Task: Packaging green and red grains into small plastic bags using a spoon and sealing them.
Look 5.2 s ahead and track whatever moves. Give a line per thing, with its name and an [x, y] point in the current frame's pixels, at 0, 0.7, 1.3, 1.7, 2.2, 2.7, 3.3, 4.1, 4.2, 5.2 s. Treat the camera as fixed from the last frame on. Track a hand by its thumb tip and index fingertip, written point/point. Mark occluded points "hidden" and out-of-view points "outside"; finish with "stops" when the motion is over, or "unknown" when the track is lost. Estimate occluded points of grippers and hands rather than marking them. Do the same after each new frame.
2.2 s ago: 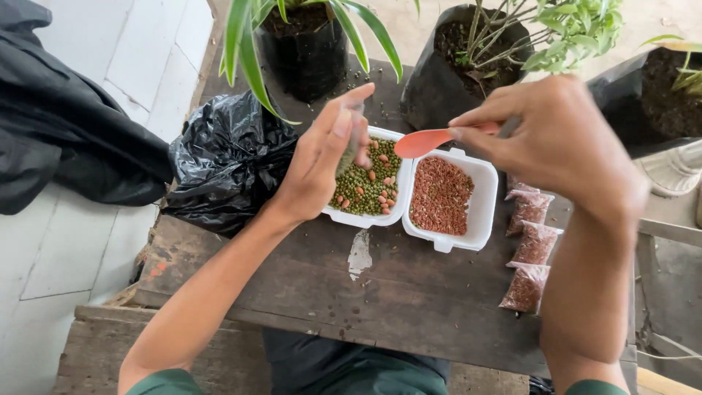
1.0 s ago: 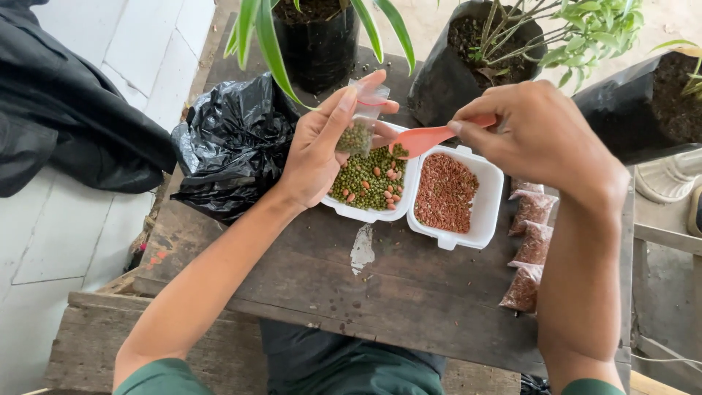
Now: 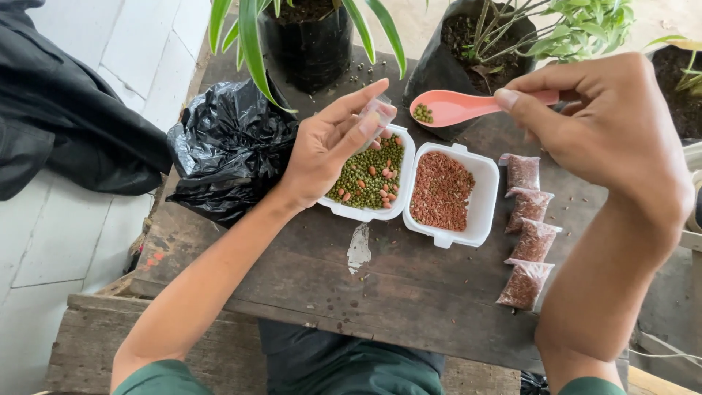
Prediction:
pink plastic spoon: [472, 105] [424, 129] [414, 132] [417, 128] [463, 104] [422, 161] [465, 121] [408, 151] [404, 156] [451, 119]
small clear zip bag of green beans: [367, 124] [370, 145] [372, 145] [377, 146] [362, 115] [360, 119] [373, 145] [378, 164] [376, 167] [356, 143]
left hand: [374, 126]/[382, 84] [393, 152]/[397, 119] [388, 150]/[400, 114] [394, 152]/[404, 128] [371, 123]/[381, 92] [379, 128]/[382, 97] [394, 157]/[397, 118] [403, 179]/[406, 132] [403, 180]/[406, 135] [371, 131]/[380, 149]
right hand: [504, 95]/[500, 100] [443, 124]/[436, 120] [430, 132]/[429, 114] [434, 134]/[430, 122] [493, 109]/[488, 101] [445, 149]/[448, 168] [489, 119]/[483, 123] [413, 146]/[417, 148] [404, 153]/[411, 154] [457, 86]/[463, 111]

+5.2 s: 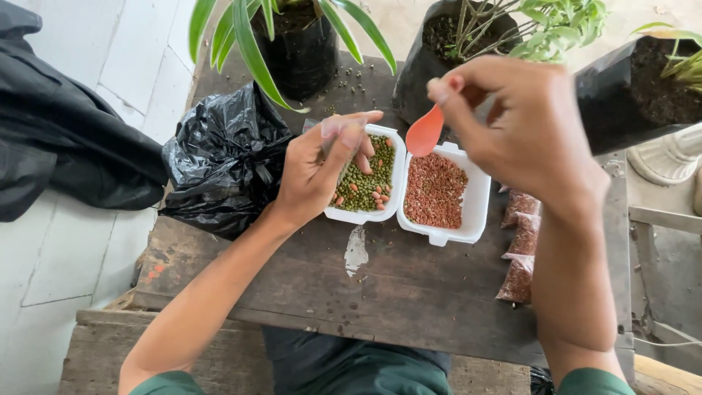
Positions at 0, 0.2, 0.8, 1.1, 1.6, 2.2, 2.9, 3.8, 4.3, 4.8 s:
pink plastic spoon: [433, 117] [415, 126] [383, 141] [406, 122] [449, 91] [457, 95] [422, 121] [395, 138] [445, 110] [406, 158]
small clear zip bag of green beans: [341, 146] [337, 141] [340, 128] [338, 132] [362, 150] [363, 149] [358, 170] [384, 240] [381, 186] [366, 187]
left hand: [354, 133]/[366, 151] [348, 127]/[374, 131] [339, 122]/[369, 100] [346, 124]/[371, 116] [385, 160]/[380, 111] [381, 158]/[378, 120] [378, 179]/[370, 163] [414, 254]/[390, 243] [414, 195]/[372, 201] [397, 200]/[376, 180]
right hand: [436, 85]/[444, 109] [411, 98]/[423, 127] [388, 120]/[388, 135] [413, 79]/[417, 113] [479, 31]/[462, 63] [507, 76]/[480, 94] [427, 88]/[433, 111] [396, 106]/[406, 133] [464, 51]/[454, 86] [430, 160]/[428, 162]

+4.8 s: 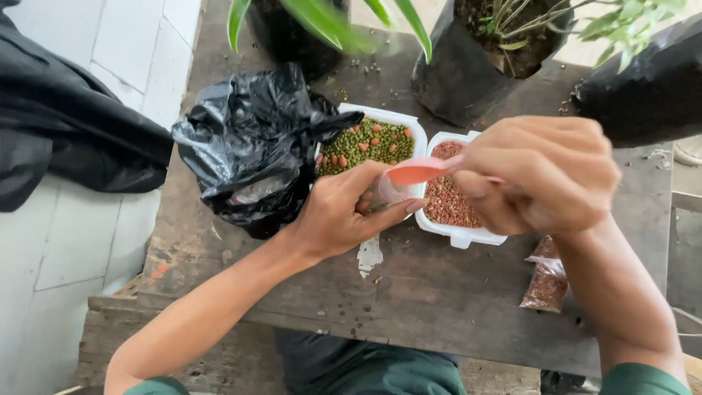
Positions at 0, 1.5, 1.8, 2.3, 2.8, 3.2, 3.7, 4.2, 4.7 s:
pink plastic spoon: [434, 168] [470, 119] [439, 145] [423, 182] [500, 123] [430, 131] [409, 145] [441, 119] [454, 127]
small clear zip bag of green beans: [383, 192] [376, 187] [374, 191] [368, 193] [372, 147] [361, 141] [345, 159] [367, 175] [371, 186]
left hand: [419, 208]/[395, 185] [404, 198]/[386, 175] [408, 205]/[387, 182] [408, 207]/[390, 181] [392, 185]/[389, 136] [376, 167]/[382, 115] [344, 146]/[395, 139] [392, 187]/[394, 169] [403, 199]/[394, 180]
right hand: [466, 173]/[460, 171] [507, 45]/[490, 90] [468, 88]/[456, 117] [476, 193]/[458, 190] [567, 85]/[543, 105] [439, 98]/[452, 127] [410, 111]/[420, 143] [460, 60]/[451, 96] [495, 64]/[474, 104]

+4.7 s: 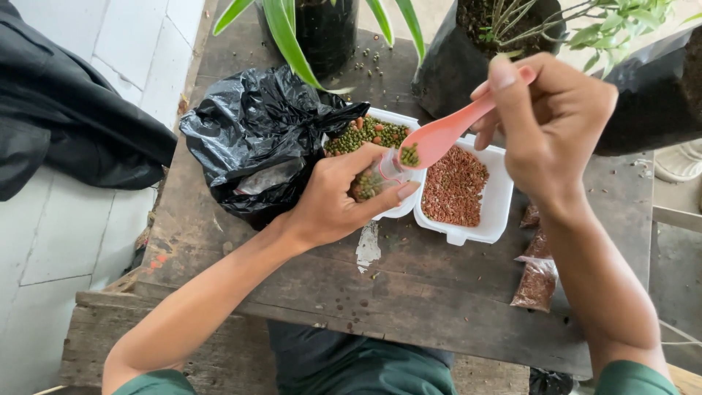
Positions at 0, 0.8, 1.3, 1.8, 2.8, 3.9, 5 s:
pink plastic spoon: [458, 122] [402, 192] [459, 134] [413, 178] [409, 142] [422, 146] [446, 124]
small clear zip bag of green beans: [378, 177] [378, 192] [373, 176] [339, 144] [345, 145] [373, 178] [366, 171]
left hand: [409, 189]/[400, 172] [410, 206]/[407, 168] [405, 188]/[402, 165] [363, 136]/[372, 131] [375, 143]/[377, 133] [411, 188]/[387, 173] [392, 178]/[391, 156]
right hand: [499, 63]/[478, 101] [426, 214]/[429, 204] [536, 106]/[504, 123] [411, 167]/[412, 164] [417, 108]/[422, 137] [449, 115]/[441, 131] [462, 89]/[459, 122]

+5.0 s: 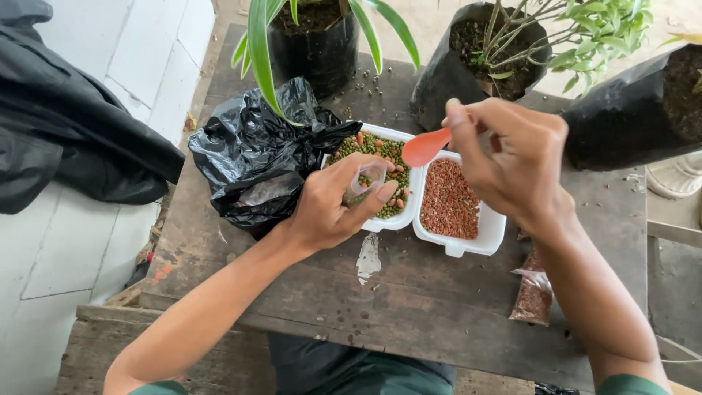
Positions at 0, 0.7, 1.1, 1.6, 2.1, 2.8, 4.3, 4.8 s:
pink plastic spoon: [439, 139] [416, 157] [451, 134] [455, 147] [420, 192] [453, 150] [461, 134] [419, 179]
small clear zip bag of green beans: [364, 183] [350, 180] [366, 194] [380, 197] [381, 205] [379, 196] [379, 194] [373, 199]
left hand: [389, 190]/[388, 169] [377, 175]/[387, 162] [395, 203]/[391, 172] [401, 209]/[394, 172] [404, 213]/[400, 175] [402, 207]/[398, 174] [405, 202]/[392, 189] [406, 201]/[387, 192]
right hand: [453, 107]/[451, 138] [431, 115]/[429, 144] [481, 79]/[468, 109] [496, 91]/[475, 122] [449, 183]/[445, 184] [479, 117]/[481, 150] [500, 74]/[479, 110] [441, 153]/[433, 170]

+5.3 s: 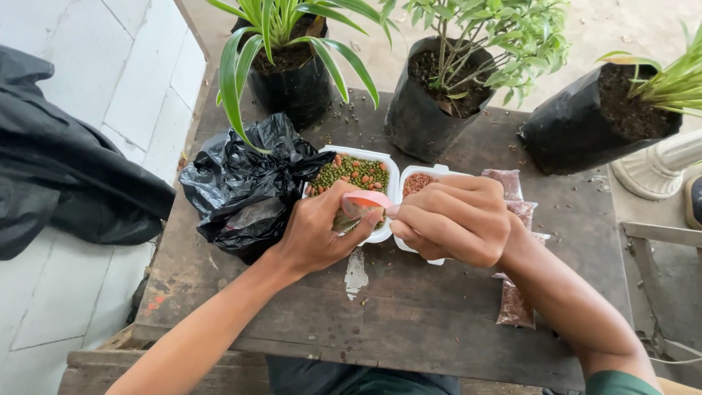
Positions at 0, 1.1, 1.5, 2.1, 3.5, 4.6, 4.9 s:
pink plastic spoon: [376, 200] [387, 168] [376, 185] [383, 175] [393, 173] [439, 145] [397, 185]
small clear zip bag of green beans: [350, 213] [344, 207] [350, 208] [350, 208] [351, 212] [345, 181] [346, 175]
left hand: [380, 211]/[364, 207] [364, 199]/[363, 206] [375, 209]/[362, 204] [374, 211]/[359, 208] [377, 212]/[358, 208] [363, 201]/[364, 169] [371, 205]/[366, 157]
right hand: [397, 222]/[398, 220] [404, 152]/[405, 164] [376, 158]/[383, 169] [389, 137]/[394, 161] [413, 126]/[406, 154] [473, 116]/[459, 140] [408, 174]/[403, 178]

